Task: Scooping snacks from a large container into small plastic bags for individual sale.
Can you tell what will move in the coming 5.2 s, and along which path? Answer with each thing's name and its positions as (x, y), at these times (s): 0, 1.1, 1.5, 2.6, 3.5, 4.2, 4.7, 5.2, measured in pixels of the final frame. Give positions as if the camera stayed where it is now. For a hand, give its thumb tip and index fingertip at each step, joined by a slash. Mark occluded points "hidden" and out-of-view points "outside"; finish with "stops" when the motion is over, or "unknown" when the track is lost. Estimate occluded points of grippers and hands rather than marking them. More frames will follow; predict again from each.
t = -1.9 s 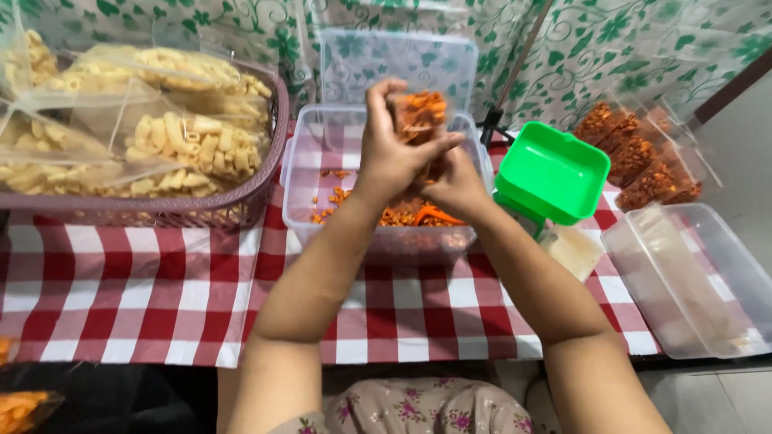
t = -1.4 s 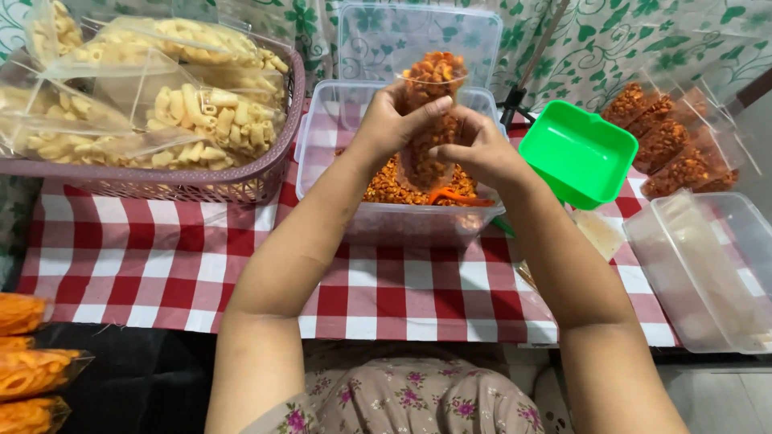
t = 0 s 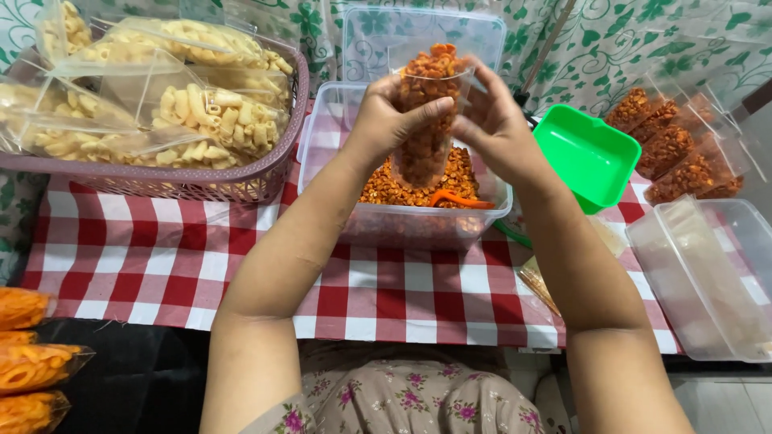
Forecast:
small clear zip bag of orange snacks: (426, 116) (430, 131) (473, 105) (448, 122) (448, 118) (555, 104) (608, 130) (596, 129)
left hand: (445, 105)/(437, 83) (447, 102)/(436, 82) (379, 106)/(357, 65) (313, 169)/(302, 145) (451, 111)/(424, 66) (505, 129)/(487, 62) (473, 265)/(485, 252) (454, 293)/(452, 281)
right hand: (453, 131)/(465, 60) (465, 103)/(462, 61) (447, 111)/(454, 68) (441, 139)/(435, 102) (436, 126)/(442, 70) (595, 82)/(590, 57) (648, 100)/(655, 86) (652, 160)/(706, 137)

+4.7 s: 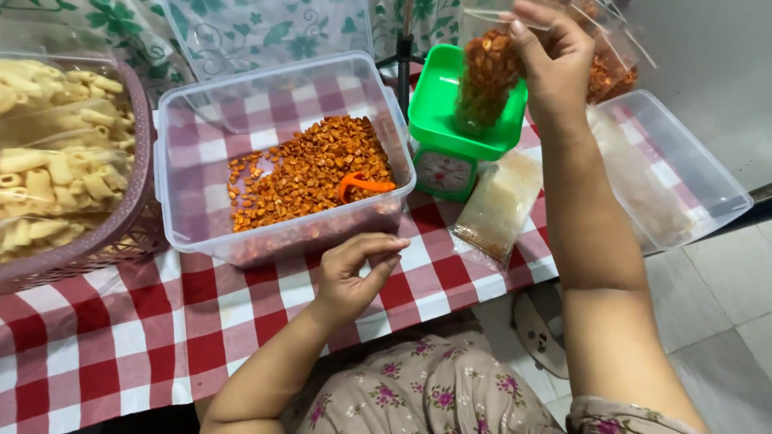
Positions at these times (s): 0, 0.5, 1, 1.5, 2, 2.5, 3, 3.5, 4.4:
small clear zip bag of orange snacks: (489, 72) (477, 74) (479, 71) (384, 81) (341, 108) (362, 72) (349, 67) (404, 30) (467, 72)
left hand: (393, 264)/(400, 248) (391, 290)/(385, 278) (370, 293)/(367, 271) (339, 293)/(335, 276) (323, 305)/(319, 287) (327, 307)/(323, 288) (332, 303)/(328, 287) (334, 301)/(329, 284) (349, 297)/(347, 279)
right hand: (519, 27)/(522, 9) (540, 95)/(584, 55) (473, 77)/(494, 17) (366, 91)/(362, 61) (349, 126)/(348, 101) (353, 82)/(352, 43) (333, 56)/(329, 15) (395, 11)/outside (471, 54)/(489, 14)

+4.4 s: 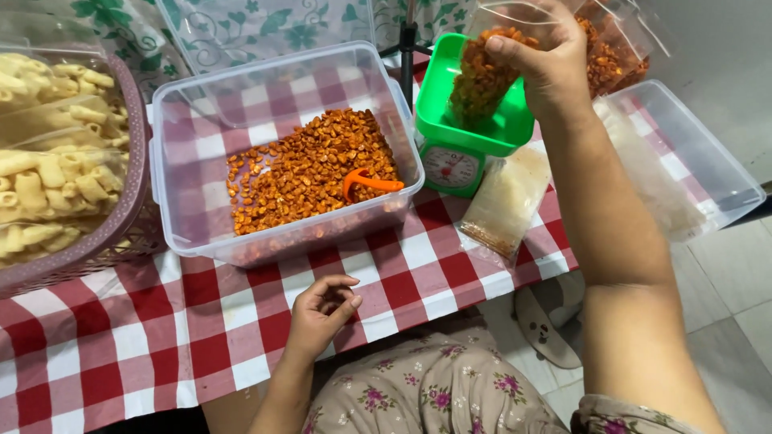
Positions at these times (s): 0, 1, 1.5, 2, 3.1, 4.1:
small clear zip bag of orange snacks: (490, 70) (488, 64) (538, 96) (370, 282) stops
left hand: (359, 302)/(356, 283) (361, 296)/(362, 291) (360, 306)/(356, 301) (346, 307)/(339, 252) (368, 278)/(367, 270) (371, 278)/(368, 275)
right hand: (494, 50)/(515, 6) (551, 88)/(613, 31) (645, 68)/(615, 50) (379, 282)/(371, 250) (375, 277)/(376, 242) (379, 277)/(385, 248)

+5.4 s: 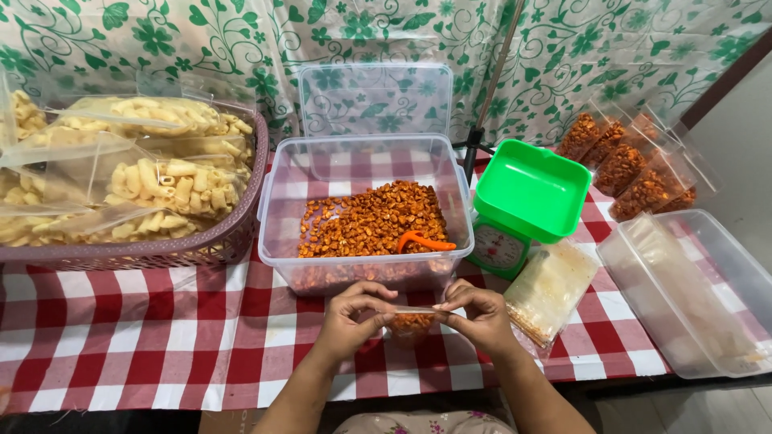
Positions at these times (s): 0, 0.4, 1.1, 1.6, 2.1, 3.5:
small clear zip bag of orange snacks: (411, 324) (397, 320) (395, 326) (395, 328) (458, 343) (606, 148)
left hand: (392, 317)/(393, 315) (372, 306)/(378, 303) (395, 320)/(393, 312) (391, 323)/(389, 314) (390, 333)/(392, 324) (402, 325)/(411, 324)
right hand: (438, 322)/(443, 314) (466, 307)/(474, 304) (407, 324)/(410, 308) (415, 327)/(419, 316) (500, 330)/(499, 317) (630, 127)/(662, 101)

